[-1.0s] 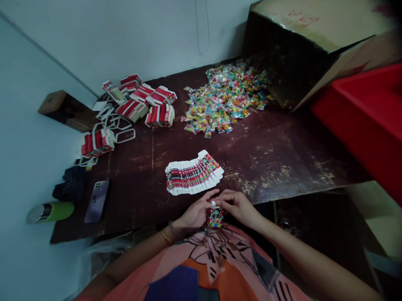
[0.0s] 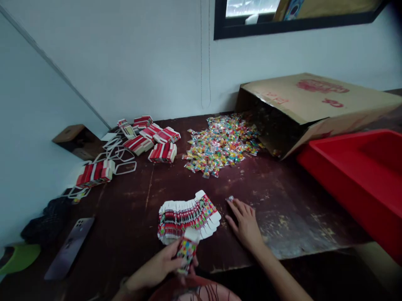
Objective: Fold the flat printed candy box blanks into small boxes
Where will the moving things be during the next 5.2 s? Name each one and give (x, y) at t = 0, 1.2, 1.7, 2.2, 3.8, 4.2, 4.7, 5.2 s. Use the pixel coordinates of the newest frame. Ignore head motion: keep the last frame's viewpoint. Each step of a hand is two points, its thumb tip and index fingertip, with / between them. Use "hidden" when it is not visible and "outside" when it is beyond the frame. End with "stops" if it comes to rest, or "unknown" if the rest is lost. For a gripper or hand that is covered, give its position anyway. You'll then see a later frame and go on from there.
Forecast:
printed candy box: (187, 252) (220, 259) (216, 258) hidden hidden hidden hidden hidden
printed candy box: hidden hidden hidden hidden (210, 240) (214, 268) (223, 257) (210, 265)
fanned stack of flat box blanks: (188, 220) (188, 220) (188, 220) (190, 220) (203, 202) stops
left hand: (189, 262)/(196, 246) (222, 252)/(228, 252) (221, 255)/(227, 245) (184, 233)/(186, 218) (220, 242)/(222, 235) (227, 286)/(223, 275) (223, 275)/(220, 256) (213, 268)/(220, 252)
right hand: (229, 216)/(229, 202) (222, 255)/(217, 248) (223, 249)/(216, 241) (250, 245)/(245, 242) (216, 237)/(212, 228) (220, 264)/(224, 266) unknown

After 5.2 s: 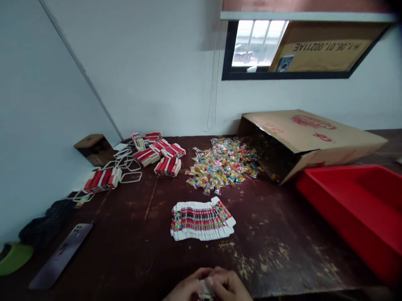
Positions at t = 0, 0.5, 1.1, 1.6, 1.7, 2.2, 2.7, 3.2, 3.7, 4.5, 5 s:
printed candy box: (205, 290) outside (183, 276) (218, 260) (216, 264) (215, 272) (216, 269) (217, 267) hidden hidden hidden
printed candy box: hidden hidden hidden hidden hidden hidden hidden hidden hidden (225, 218) (211, 279)
small candy packet: hidden hidden (246, 203) (244, 281) (244, 286) (225, 249) hidden hidden hidden hidden hidden
left hand: (208, 292)/(216, 276) outside/(211, 270) (185, 288)/(192, 278) (222, 269)/(224, 255) (221, 265)/(223, 259) (214, 254)/(222, 269) (217, 258)/(222, 266) (220, 267)/(227, 260) (219, 265)/(227, 262) (216, 255)/(219, 252) (215, 283)/(217, 275)

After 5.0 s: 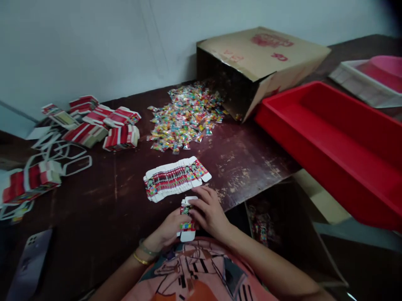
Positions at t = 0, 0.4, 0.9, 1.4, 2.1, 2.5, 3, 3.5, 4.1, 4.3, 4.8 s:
printed candy box: (188, 219) (197, 228) (195, 230) (194, 236) (191, 234) (183, 235) (167, 225) (190, 207) (185, 213) (186, 211) (183, 209)
small candy packet: hidden hidden hidden hidden hidden hidden (208, 153) (206, 217) hidden hidden hidden
left hand: (192, 220)/(193, 214) (204, 235)/(204, 226) (195, 221)/(190, 212) (192, 226)/(198, 208) (190, 229)/(197, 215) (184, 226)/(187, 208) (167, 231)/(175, 217) (194, 215)/(195, 199) (180, 202)/(194, 209) (180, 199)/(196, 204) (185, 203)/(194, 201)
right hand: (194, 209)/(189, 202) (199, 225)/(200, 226) (202, 215)/(201, 212) (194, 224)/(196, 229) (197, 218)/(189, 217) (193, 196)/(187, 196) (211, 162)/(207, 156) (211, 218)/(205, 212) (192, 205)/(190, 197) (195, 206)/(192, 192) (189, 206)/(180, 204)

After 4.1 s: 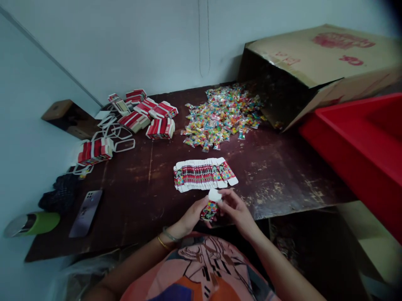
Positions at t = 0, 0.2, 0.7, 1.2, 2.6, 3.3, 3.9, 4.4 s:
printed candy box: (210, 208) (212, 207) (210, 203) (222, 217) hidden hidden hidden hidden
printed candy box: hidden hidden hidden hidden (216, 217) (216, 232) (211, 230) (188, 228)
small candy packet: (242, 135) (242, 135) (242, 135) (242, 135) (242, 135) (242, 135) (242, 135) (236, 147)
left hand: (207, 197)/(218, 207) (208, 193)/(221, 202) (212, 199)/(220, 199) (221, 214)/(228, 207) (225, 219)/(220, 217) (214, 221)/(218, 209) (213, 227)/(216, 207) (183, 236)/(192, 228)
right hand: (220, 202)/(218, 195) (223, 204)/(220, 190) (218, 202)/(209, 198) (236, 211)/(227, 205) (222, 212)/(221, 207) (217, 221)/(217, 226) (216, 212)/(208, 208) (235, 159)/(235, 149)

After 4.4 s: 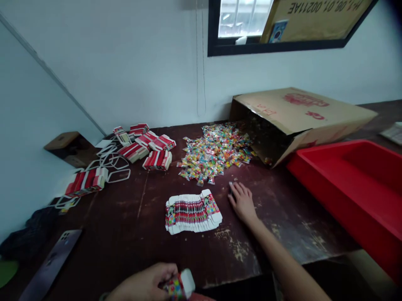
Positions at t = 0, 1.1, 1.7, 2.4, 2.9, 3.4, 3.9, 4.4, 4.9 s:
printed candy box: (178, 287) (203, 260) (203, 257) hidden hidden hidden hidden hidden hidden
printed candy box: hidden hidden hidden (210, 207) (208, 204) (201, 259) (200, 272) (204, 271) (211, 287)
printed candy box: hidden hidden hidden hidden hidden hidden (193, 271) (200, 235) (200, 235)
left hand: (170, 300)/(182, 287) (200, 246)/(212, 253) (207, 253)/(215, 253) (211, 253)/(216, 246) (200, 240)/(209, 240) (215, 279)/(221, 269) (201, 254)/(212, 263) (214, 277)/(218, 269) (226, 297)/(222, 291)
right hand: (231, 196)/(230, 185) (215, 248)/(215, 245) (209, 255)/(201, 250) (251, 255)/(245, 252) (211, 216)/(207, 214) (203, 267)/(204, 260) (216, 252)/(217, 257) (217, 255)/(218, 260) (219, 269)/(216, 268)

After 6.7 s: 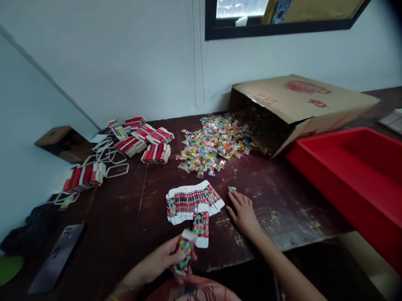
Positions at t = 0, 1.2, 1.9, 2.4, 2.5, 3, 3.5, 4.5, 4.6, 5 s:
printed candy box: (184, 253) (216, 250) (214, 258) hidden hidden hidden hidden hidden hidden hidden
printed candy box: (201, 225) (201, 225) (201, 225) (202, 227) (195, 236) (213, 253) (217, 256) (212, 286) (211, 287) (206, 286)
left hand: (187, 257)/(193, 248) (216, 248)/(221, 244) (221, 255)/(227, 248) (197, 232)/(196, 226) (202, 235)/(200, 228) (217, 256)/(214, 245) (227, 268)/(224, 251) (215, 273)/(215, 271) (212, 274)/(212, 256) (206, 274)/(214, 255)
right hand: (228, 208)/(228, 194) (216, 250)/(210, 243) (222, 254)/(215, 243) (210, 247)/(206, 230) (203, 241)/(199, 227) (215, 245)/(213, 233) (219, 249)/(220, 242) (219, 274)/(215, 267) (214, 277)/(211, 267) (207, 273)/(205, 271)

